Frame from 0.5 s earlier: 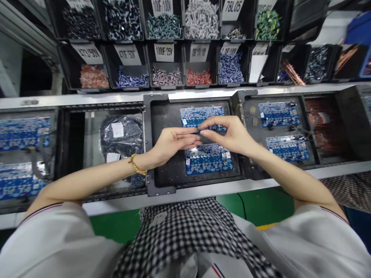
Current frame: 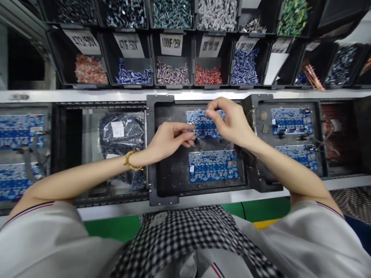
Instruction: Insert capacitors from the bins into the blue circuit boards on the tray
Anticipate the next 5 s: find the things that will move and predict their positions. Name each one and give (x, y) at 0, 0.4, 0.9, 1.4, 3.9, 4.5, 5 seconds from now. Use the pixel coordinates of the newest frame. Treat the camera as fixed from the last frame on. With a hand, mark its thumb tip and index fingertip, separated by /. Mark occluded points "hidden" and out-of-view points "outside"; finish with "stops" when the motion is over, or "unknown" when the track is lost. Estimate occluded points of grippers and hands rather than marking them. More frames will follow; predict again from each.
left hand: (197, 134)/(200, 129) (194, 126)/(193, 130) (188, 119)/(191, 123) (176, 122)/(184, 124) unknown
right hand: (205, 112)/(205, 117) (198, 108)/(196, 112) (193, 112)/(194, 114) (192, 127)/(193, 130) (200, 152)/(199, 152) (198, 154)/(198, 153) (229, 173)/(229, 174)

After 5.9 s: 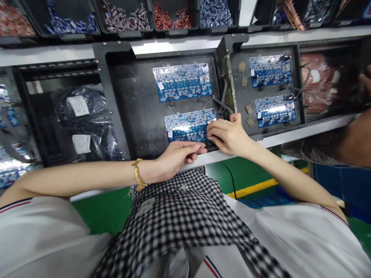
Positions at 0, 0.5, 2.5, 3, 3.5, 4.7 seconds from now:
left hand: (201, 146)/(206, 147) (186, 141)/(196, 142) (84, 15)/(81, 11) unknown
right hand: (210, 135)/(210, 137) (200, 139)/(199, 140) (187, 133)/(188, 134) (182, 138)/(183, 142) (181, 141)/(184, 143) (174, 89)/(172, 96)

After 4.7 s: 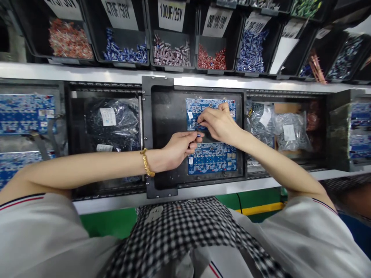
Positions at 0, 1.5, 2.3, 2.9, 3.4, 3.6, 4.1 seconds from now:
bunch of blue capacitors: (199, 135) (206, 146) (207, 145) (207, 202) (206, 193) (203, 184) hidden
left hand: (198, 134)/(203, 137) (215, 138)/(221, 141) (209, 136)/(215, 145) (214, 197)/(216, 206) (207, 187)/(211, 197) (204, 180)/(209, 193) (209, 160)/(213, 161)
right hand: (203, 121)/(199, 125) (227, 121)/(226, 123) (223, 123)/(227, 125) (205, 167)/(205, 167) (201, 168)/(205, 168) (204, 184)/(207, 181) (219, 166)/(215, 166)

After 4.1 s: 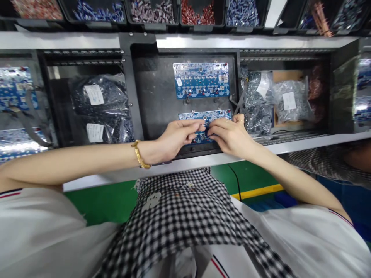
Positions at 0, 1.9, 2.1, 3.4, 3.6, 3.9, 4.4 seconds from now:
bunch of small dark capacitors: hidden hidden hidden (216, 111) (207, 110) (204, 102) hidden
right hand: (213, 133)/(210, 136) (225, 132)/(224, 134) (223, 133)/(224, 136) (230, 100)/(224, 103) (256, 65)/(244, 71) outside outside

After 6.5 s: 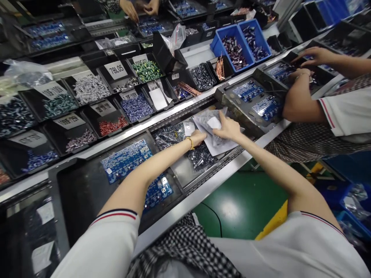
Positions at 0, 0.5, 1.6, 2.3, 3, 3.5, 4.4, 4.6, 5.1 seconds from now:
white paper sheet: (217, 139) (217, 140) (217, 131) (213, 129) (208, 118) stops
bunch of small dark capacitors: hidden hidden hidden hidden (109, 197) (121, 192) (123, 169) (122, 169) (122, 175)
left hand: (208, 131)/(206, 135) (195, 136)/(190, 143) (197, 115)/(194, 116) unknown
right hand: (214, 130)/(220, 112) (205, 141)/(214, 120) (222, 127)/(226, 111) (208, 138)/(213, 121) (154, 163)/(142, 139) (125, 170)/(131, 169) (136, 144)/(140, 145) (131, 148)/(136, 148) (139, 142)/(141, 144)

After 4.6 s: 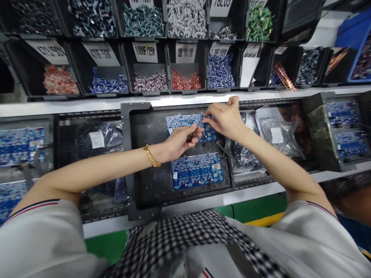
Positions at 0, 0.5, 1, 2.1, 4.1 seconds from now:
left hand: (197, 125)/(203, 131) (202, 132)/(206, 136) (197, 130)/(203, 136) (214, 156)/(209, 153) (50, 24)/(39, 7)
right hand: (204, 117)/(204, 119) (210, 115)/(208, 117) (204, 122)/(205, 123) (210, 158)/(213, 159) (224, 73)/(220, 79)

